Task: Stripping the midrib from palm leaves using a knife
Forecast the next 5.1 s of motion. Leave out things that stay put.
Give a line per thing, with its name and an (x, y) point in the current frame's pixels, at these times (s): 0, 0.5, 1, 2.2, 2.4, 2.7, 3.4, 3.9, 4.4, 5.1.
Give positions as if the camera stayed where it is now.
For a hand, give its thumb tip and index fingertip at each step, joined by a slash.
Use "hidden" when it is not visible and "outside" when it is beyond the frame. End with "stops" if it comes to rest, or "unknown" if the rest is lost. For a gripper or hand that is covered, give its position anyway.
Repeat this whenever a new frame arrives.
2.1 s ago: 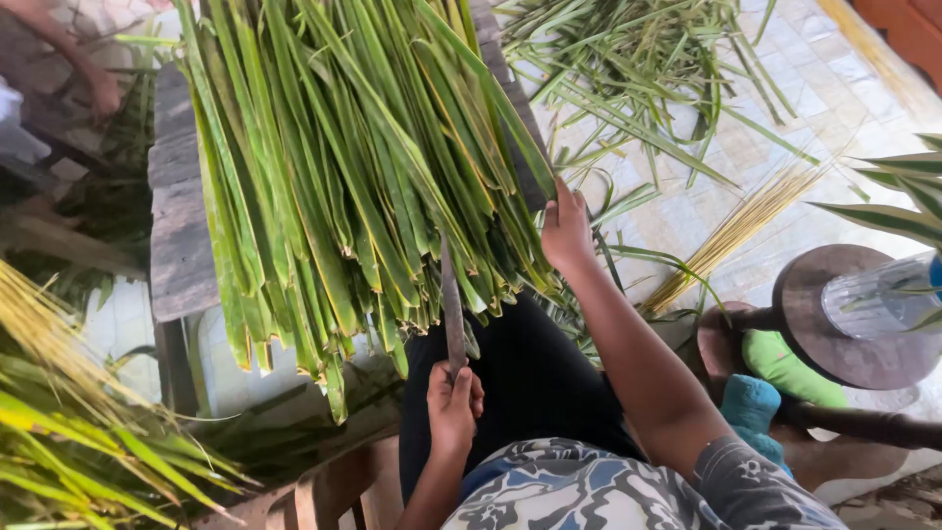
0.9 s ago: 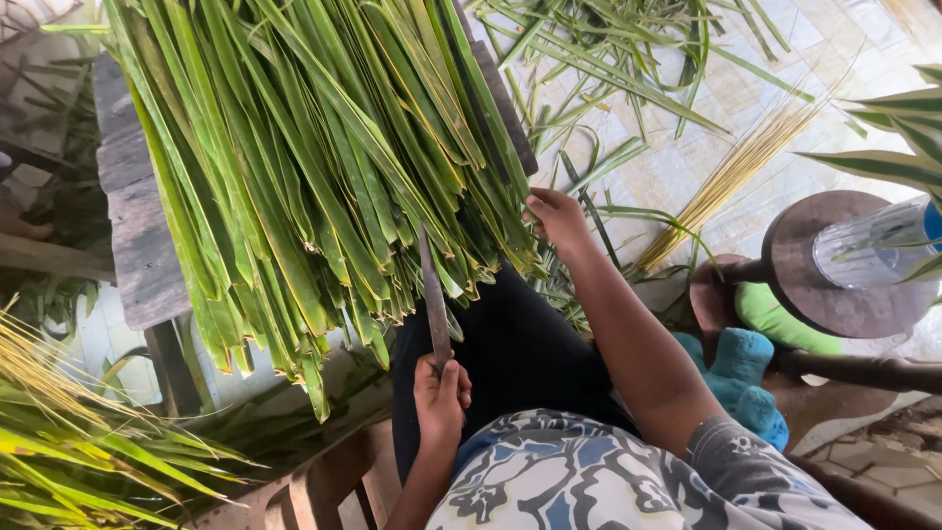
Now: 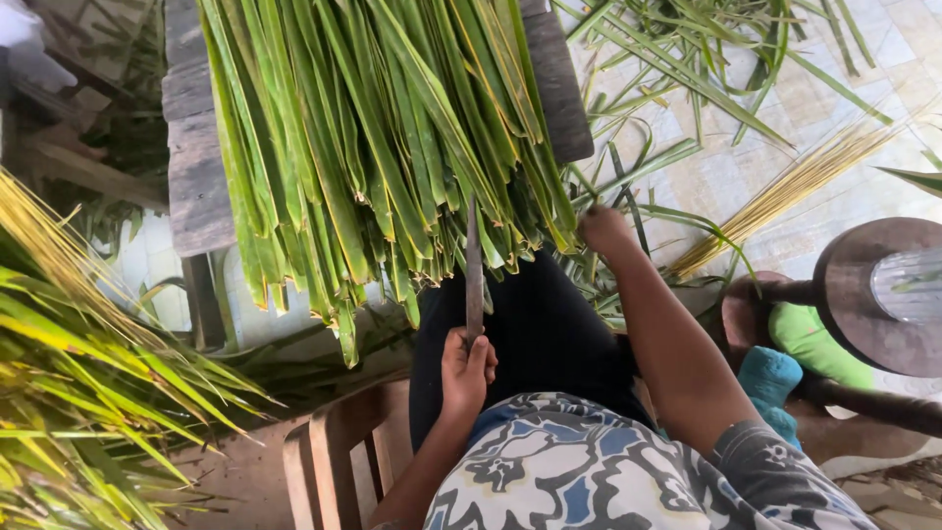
knife with long pointed blade: (474, 280) (462, 278) (460, 273) (460, 278) (452, 277) (452, 282) (455, 268) (466, 250) (571, 289) (552, 306)
long green palm leaf with midrib: hidden (505, 85) (512, 94) (529, 121) (530, 146) (478, 140) (518, 61) (520, 67) (388, 174) (358, 221)
left hand: (480, 338)/(484, 335) (456, 336)/(476, 331) (458, 329)/(471, 329) (451, 327)/(471, 318) (444, 329)/(467, 319) (447, 328)/(465, 318) (447, 323)/(463, 321) (466, 309)/(464, 306) (529, 330)/(531, 285) (525, 343)/(530, 296)
right hand: (580, 216)/(585, 219) (529, 173)/(535, 166) (552, 197)/(562, 184) (596, 246)/(587, 235) (622, 288)/(619, 271) (554, 254)/(550, 247) (530, 117)/(544, 119) (567, 140)/(559, 133) (548, 280)/(543, 277) (542, 298)/(532, 299)

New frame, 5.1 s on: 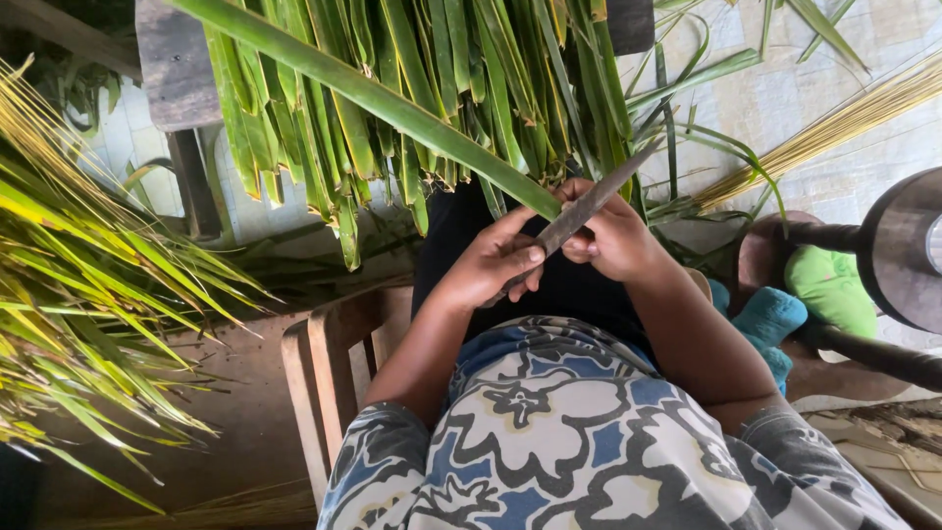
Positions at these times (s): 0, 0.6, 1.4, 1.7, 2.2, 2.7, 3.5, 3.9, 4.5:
knife with long pointed blade: (577, 216) (571, 208) (577, 185) (565, 180) (595, 189) (603, 166) (580, 138) (581, 155) (568, 147)
long green palm leaf with midrib: (361, 91) (330, 102) (452, 82) (455, 87) (478, 85) (541, 68) (512, 75) (517, 88) (502, 92)
left hand: (541, 254)/(553, 202) (530, 247)/(546, 198) (536, 237)/(540, 196) (534, 229)/(539, 190) (544, 250)/(560, 209) (561, 223)/(574, 177) (549, 200)/(560, 148) (552, 217)/(560, 164) (540, 208)/(549, 156)
right hand: (566, 206)/(555, 207) (556, 199)/(573, 231) (560, 211)/(561, 239) (562, 218)/(549, 256) (584, 229)/(573, 265) (591, 229)/(565, 236) (608, 248)/(587, 255) (592, 222)/(576, 220) (592, 231)/(583, 233)

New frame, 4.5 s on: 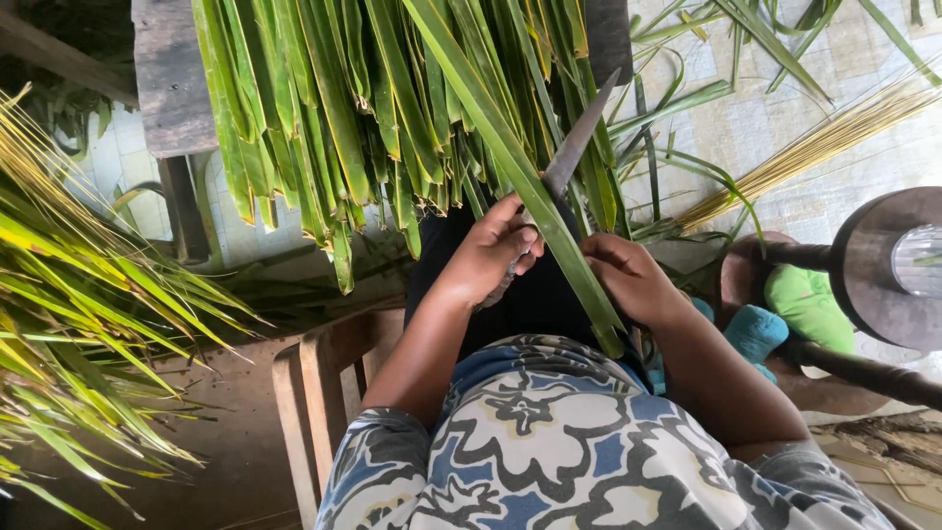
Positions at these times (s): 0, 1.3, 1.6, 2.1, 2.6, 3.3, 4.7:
knife with long pointed blade: (556, 177) (548, 177) (563, 182) (565, 182) (561, 178) (564, 184) (527, 169)
long green palm leaf with midrib: (493, 125) (482, 139) (502, 133) (497, 134) (494, 133) (500, 139) (489, 148)
left hand: (531, 234)/(539, 185) (524, 232)/(533, 188) (536, 236)/(545, 191) (539, 235)/(548, 188) (529, 235)/(536, 187) (539, 239)/(543, 183) (513, 225)/(510, 169)
right hand: (581, 256)/(572, 258) (585, 243)/(571, 240) (574, 227)/(556, 222) (588, 226)/(568, 220) (597, 230)/(585, 216) (588, 221)/(572, 215) (586, 266)/(580, 248)

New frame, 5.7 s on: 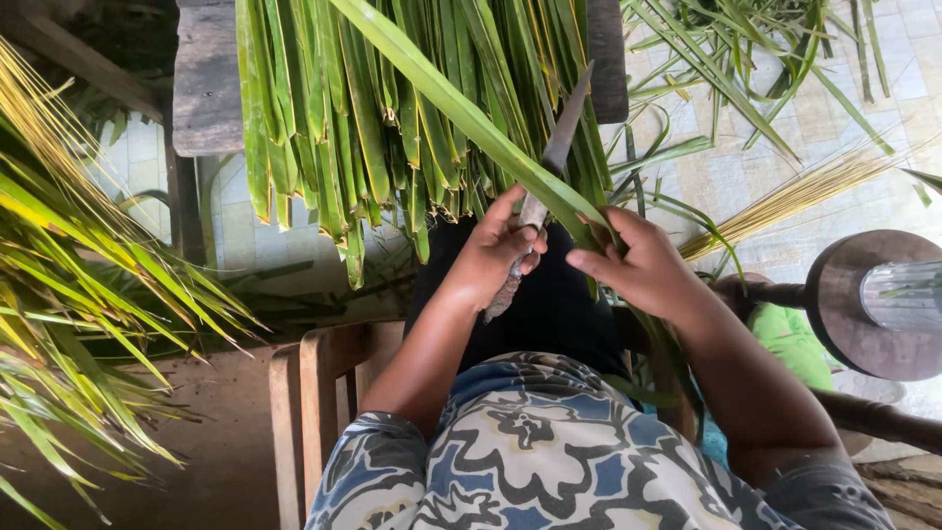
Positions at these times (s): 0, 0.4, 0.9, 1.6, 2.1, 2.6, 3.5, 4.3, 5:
knife with long pointed blade: (546, 180) (514, 174) (563, 215) (528, 185) (555, 214) (536, 195) (534, 197) (530, 199) (536, 207)
long green palm leaf with midrib: (508, 155) (478, 156) (518, 176) (498, 153) (519, 148) (503, 149) (499, 148) (499, 151) (507, 161)
left hand: (530, 235)/(526, 185) (507, 224)/(500, 173) (549, 257)/(549, 205) (518, 233)/(511, 187) (541, 255)/(538, 204) (525, 241)/(518, 195) (522, 241)/(516, 195) (518, 240)/(512, 194) (527, 246)/(521, 199)
right hand: (576, 258)/(581, 231) (655, 270)/(658, 236) (592, 273)/(602, 241) (601, 267)/(603, 268) (588, 250)/(584, 244) (592, 275)/(591, 269) (600, 278)/(608, 292) (587, 269)/(589, 280) (572, 258)/(579, 279)

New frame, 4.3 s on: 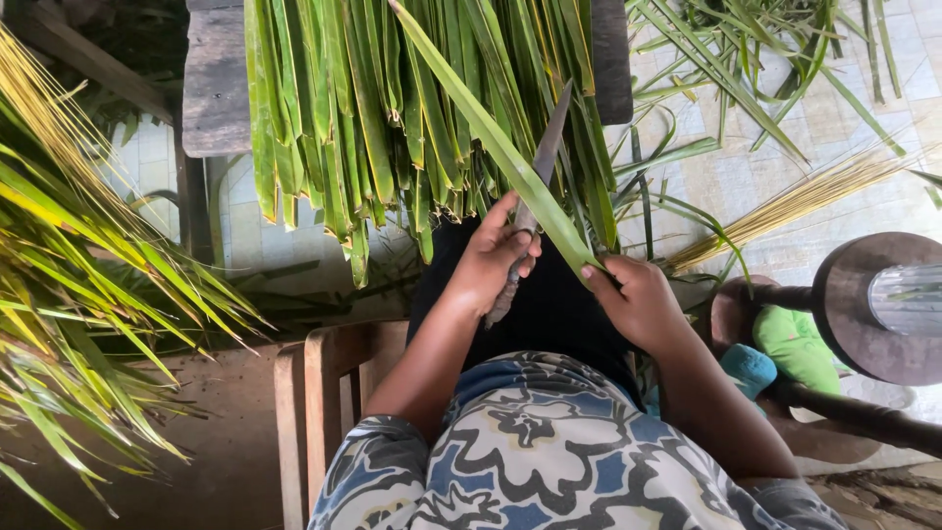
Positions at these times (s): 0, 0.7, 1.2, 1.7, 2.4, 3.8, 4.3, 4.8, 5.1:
knife with long pointed blade: (534, 199) (540, 207) (541, 210) (524, 191) (501, 185) (515, 201) (500, 199) (430, 201) (429, 196)
long green palm leaf with midrib: (503, 150) (511, 160) (517, 167) (525, 190) (539, 206) (549, 215) (537, 221) (553, 249) (618, 173)
left hand: (522, 239)/(516, 193) (531, 246)/(525, 198) (533, 249)/(527, 198) (515, 237)/(508, 186) (498, 223)/(489, 176) (535, 236)/(520, 207) (526, 229)/(503, 201) (451, 219)/(435, 202) (439, 231)/(433, 213)
right hand: (592, 268)/(593, 280) (576, 257)/(584, 278) (574, 262)/(573, 268) (593, 283)/(596, 286) (617, 292)/(624, 301) (610, 246)/(582, 247) (570, 259)/(569, 205) (572, 248)/(541, 255) (653, 199)/(643, 185)

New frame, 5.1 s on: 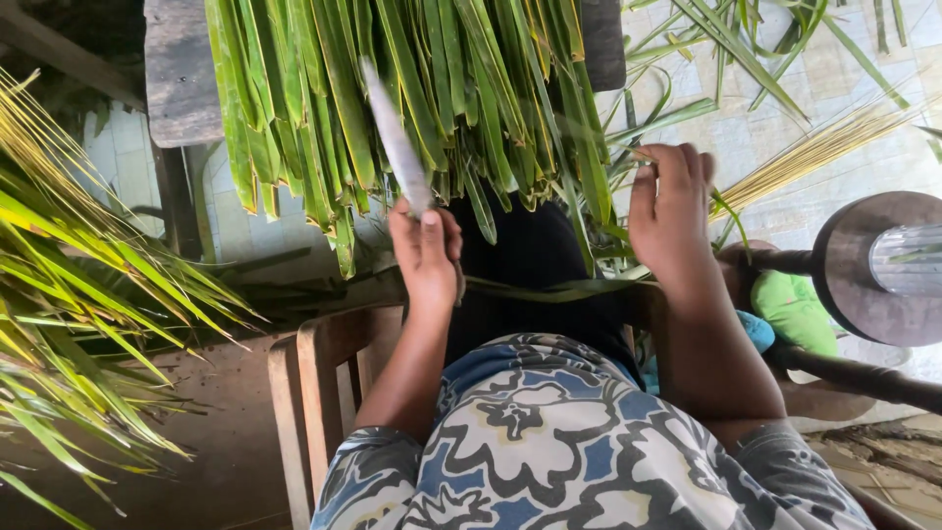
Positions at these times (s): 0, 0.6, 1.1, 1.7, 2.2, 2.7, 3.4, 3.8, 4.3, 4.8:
knife with long pointed blade: (412, 180) (565, 214) (545, 213) (546, 210) (518, 192) (502, 186) (484, 179) (469, 178) (441, 166) (406, 160)
long green palm leaf with midrib: (611, 144) (510, 171) (481, 146) (509, 172) (533, 206) (530, 208) (542, 213) (546, 209) (544, 208) (590, 200)
left hand: (424, 216)/(417, 197) (546, 250)/(555, 197) (532, 252)/(540, 190) (534, 247)/(537, 188) (511, 230)/(506, 173) (497, 224)/(488, 168) (483, 217)/(472, 161) (469, 215)/(455, 159) (445, 208)/(427, 155) (418, 201)/(390, 149)
right hand: (649, 171)/(637, 156) (576, 211)/(573, 228) (563, 216)/(554, 210) (560, 220)/(555, 213) (562, 235)/(554, 222) (574, 248)/(569, 233) (601, 253)/(594, 241) (616, 249)/(608, 237) (618, 241)/(611, 232) (630, 229)/(628, 225)

